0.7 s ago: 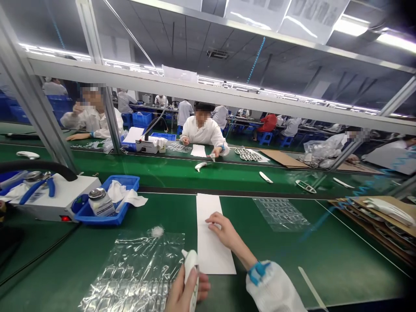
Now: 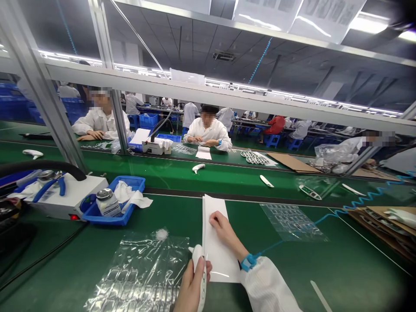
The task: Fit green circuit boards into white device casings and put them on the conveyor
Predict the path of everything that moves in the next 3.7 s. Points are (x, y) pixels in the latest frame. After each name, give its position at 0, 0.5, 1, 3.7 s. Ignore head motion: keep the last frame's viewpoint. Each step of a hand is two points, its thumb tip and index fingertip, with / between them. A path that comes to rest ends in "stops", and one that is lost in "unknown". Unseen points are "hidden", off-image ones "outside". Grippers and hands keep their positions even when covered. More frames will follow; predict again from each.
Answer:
white device casing with green circuit board: (200, 276) (180, 292) (164, 306) (186, 168)
left hand: (201, 255)/(202, 256) (177, 255)/(200, 275) (170, 263)/(190, 286) (90, 281)/(98, 273)
right hand: (212, 219)/(213, 222) (198, 252)/(201, 258) (183, 266)/(182, 277) (226, 282)/(217, 265)

